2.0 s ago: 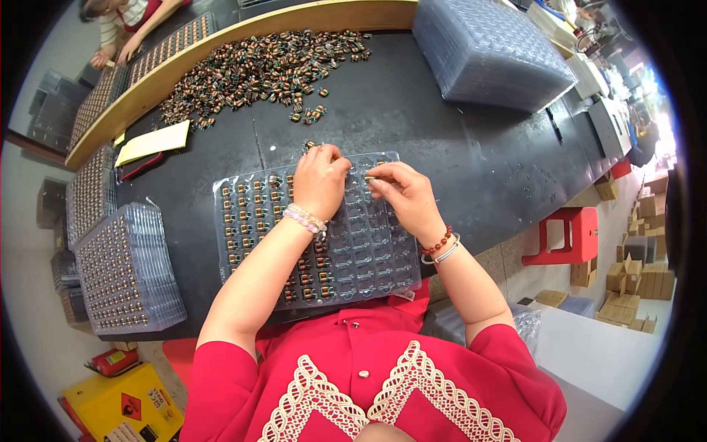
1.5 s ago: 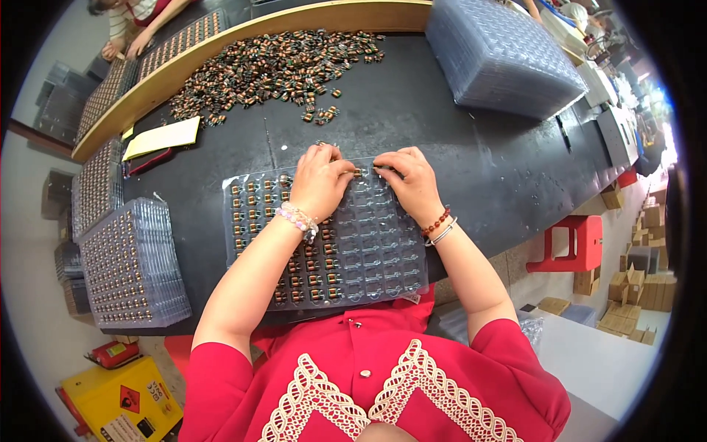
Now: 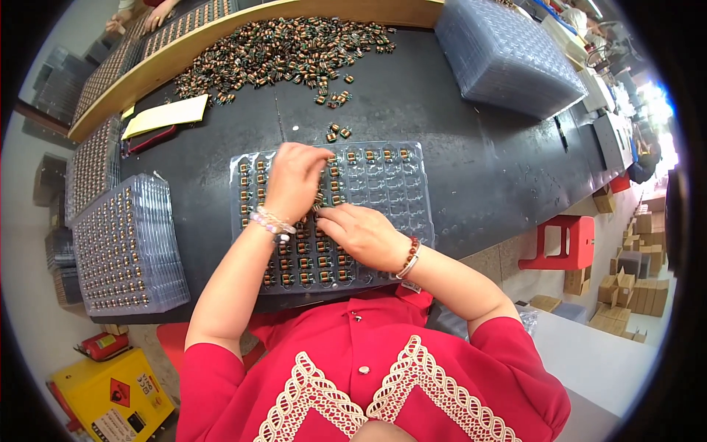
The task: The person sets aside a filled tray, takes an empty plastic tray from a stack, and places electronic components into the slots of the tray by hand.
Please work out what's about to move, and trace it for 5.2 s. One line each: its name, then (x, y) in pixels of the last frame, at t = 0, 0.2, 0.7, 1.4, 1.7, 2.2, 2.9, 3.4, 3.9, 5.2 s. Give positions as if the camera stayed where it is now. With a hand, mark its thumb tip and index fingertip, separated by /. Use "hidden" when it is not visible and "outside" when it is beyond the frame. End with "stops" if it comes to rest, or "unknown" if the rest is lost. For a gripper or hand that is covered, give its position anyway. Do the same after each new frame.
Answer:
small copper coil component: hidden hidden hidden hidden (408, 179) (407, 165) (405, 164) hidden hidden (390, 174)
left hand: (322, 163)/(325, 156) (345, 169)/(344, 164) (313, 210)/(318, 194) (311, 176)/(313, 162) (379, 172)/(383, 159) (387, 169)/(389, 165) (297, 221)/(294, 213) (352, 185)/(351, 178) (331, 153)/(325, 150) (351, 188)/(348, 184)
right hand: (337, 235)/(324, 222) (358, 216)/(348, 204) (379, 170)/(372, 162) (339, 207)/(325, 195) (409, 184)/(405, 176) (410, 173)/(411, 165) (406, 162)/(413, 159) (406, 163)/(407, 138) (396, 173)/(396, 150) (390, 190)/(390, 179)

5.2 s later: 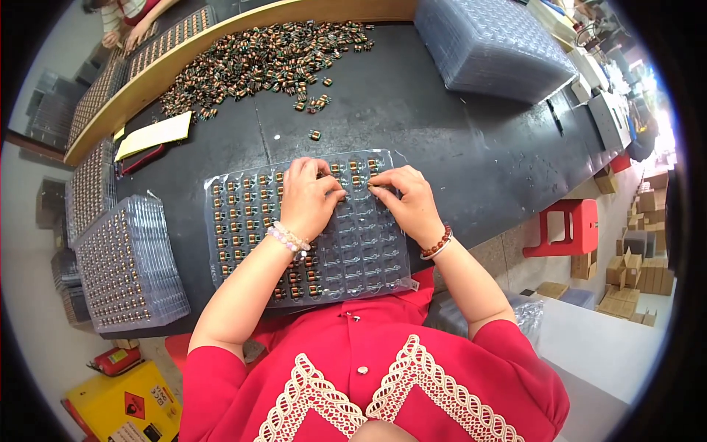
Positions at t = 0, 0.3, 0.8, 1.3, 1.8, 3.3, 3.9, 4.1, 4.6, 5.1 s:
handful of copper coil components: hidden hidden hidden hidden (343, 34) (336, 177) stops
small copper coil component: hidden hidden hidden hidden hidden hidden (397, 173) (393, 183) (380, 202) hidden
left hand: (338, 191)/(334, 187) (313, 136)/(312, 125) (356, 186)/(352, 181) (313, 116)/(300, 90) (309, 107)/(268, 73) (295, 162)/(298, 154) (293, 167)/(293, 156) (332, 184)/(332, 174) (338, 178)/(335, 167) (323, 162)/(325, 157)
right hand: (377, 190)/(376, 179) (380, 191)/(381, 184) (383, 185)/(384, 167) (334, 120)/(332, 87) (341, 32)/(353, 25) (357, 161)/(349, 148) (400, 164)/(390, 160) (403, 181)/(393, 176) (392, 199)/(389, 190) (345, 208)/(347, 201)

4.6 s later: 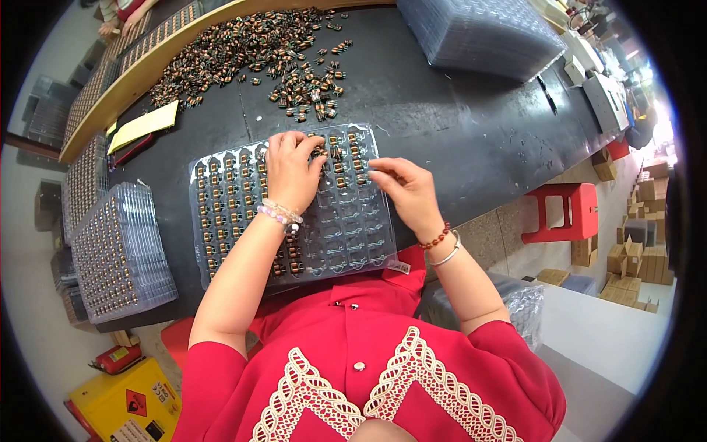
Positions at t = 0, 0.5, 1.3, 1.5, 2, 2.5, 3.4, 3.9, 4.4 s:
left hand: (320, 157)/(317, 145) (303, 140)/(306, 136) (291, 202)/(290, 191) (298, 208)/(296, 199) (307, 203)/(309, 199) (299, 167)/(295, 158) (322, 167)/(319, 159) (344, 203)/(346, 196) (298, 160)/(293, 149)
right hand: (374, 174)/(371, 166) (328, 186)/(329, 179) (312, 189)/(312, 181) (314, 186)/(313, 181) (373, 180)/(371, 172) (365, 180)/(368, 176) (348, 160)/(336, 152) (354, 155)/(348, 150) (373, 193)/(371, 187)

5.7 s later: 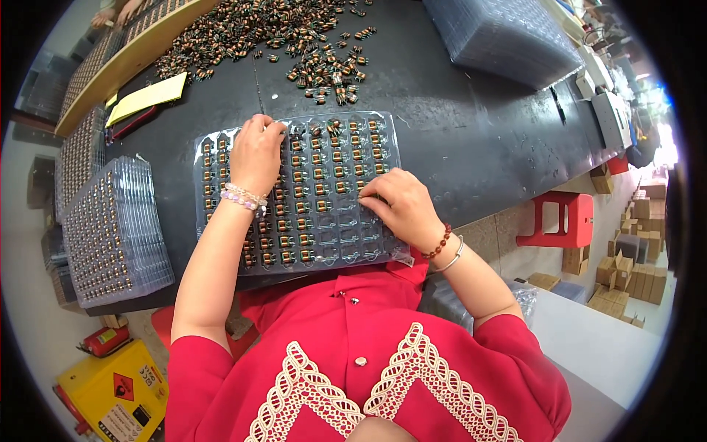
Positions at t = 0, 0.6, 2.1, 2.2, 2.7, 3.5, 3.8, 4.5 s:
small copper coil component: hidden hidden hidden hidden hidden hidden (365, 163) (399, 192)
left hand: (278, 135)/(281, 124) (294, 149)/(297, 144) (340, 135)/(337, 125) (340, 135)/(337, 129) (272, 137)/(280, 133) (299, 143)/(294, 135) (293, 130)/(292, 123) (317, 169)/(319, 159)
right hand: (367, 200)/(371, 193) (339, 135)/(330, 125) (392, 208)/(385, 195) (395, 214)/(386, 200) (327, 137)/(321, 124) (338, 138)/(336, 127) (371, 166)/(366, 155) (406, 193)/(399, 180)

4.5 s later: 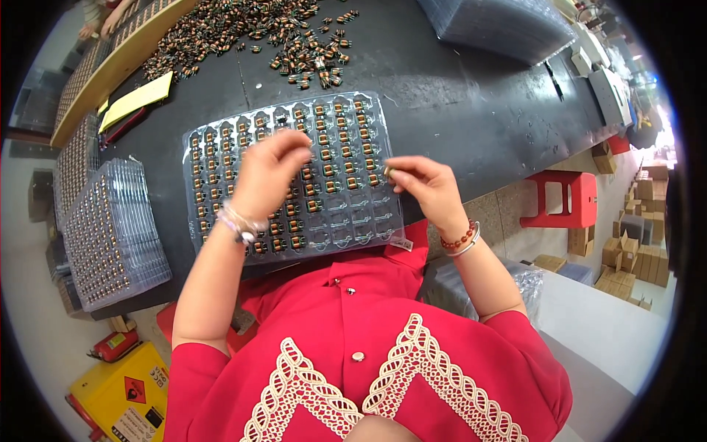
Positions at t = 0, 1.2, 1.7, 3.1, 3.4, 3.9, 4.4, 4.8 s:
small copper coil component: (388, 172) (376, 196) stops
handful of copper coil components: (310, 60) (310, 60) (311, 64) (327, 149) stops
left hand: (303, 154)/(304, 145) (280, 127)/(284, 122) (305, 83)/(301, 53) (307, 193)/(313, 186) (325, 196)/(328, 186) (349, 197)/(349, 188) (347, 190)/(350, 180) (316, 194)/(321, 181)
right hand: (397, 173)/(389, 160) (386, 162)/(382, 150) (322, 78)/(313, 47) (353, 137)/(345, 125) (357, 138)/(350, 125) (390, 175)/(384, 162) (377, 215)/(382, 209) (382, 207)/(392, 208)

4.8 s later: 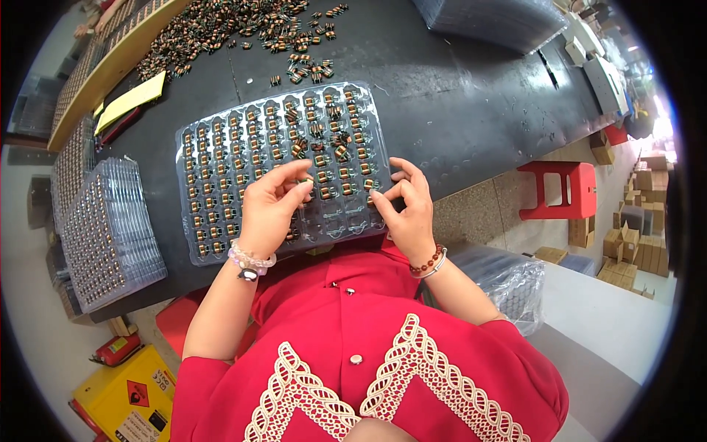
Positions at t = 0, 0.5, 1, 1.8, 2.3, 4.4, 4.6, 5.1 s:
left hand: (308, 185)/(313, 172) (301, 197)/(301, 188) (310, 218)/(310, 212) (311, 178)/(311, 171) (327, 210)/(323, 206) (314, 146)/(310, 134) (328, 168)/(328, 155) (353, 224)/(350, 218)
right hand: (376, 197)/(387, 197) (379, 190)/(378, 181) (388, 200)/(378, 191) (359, 157)/(353, 144) (372, 217)/(358, 208) (340, 147)/(342, 133) (365, 194)/(367, 180) (390, 229)/(380, 222)

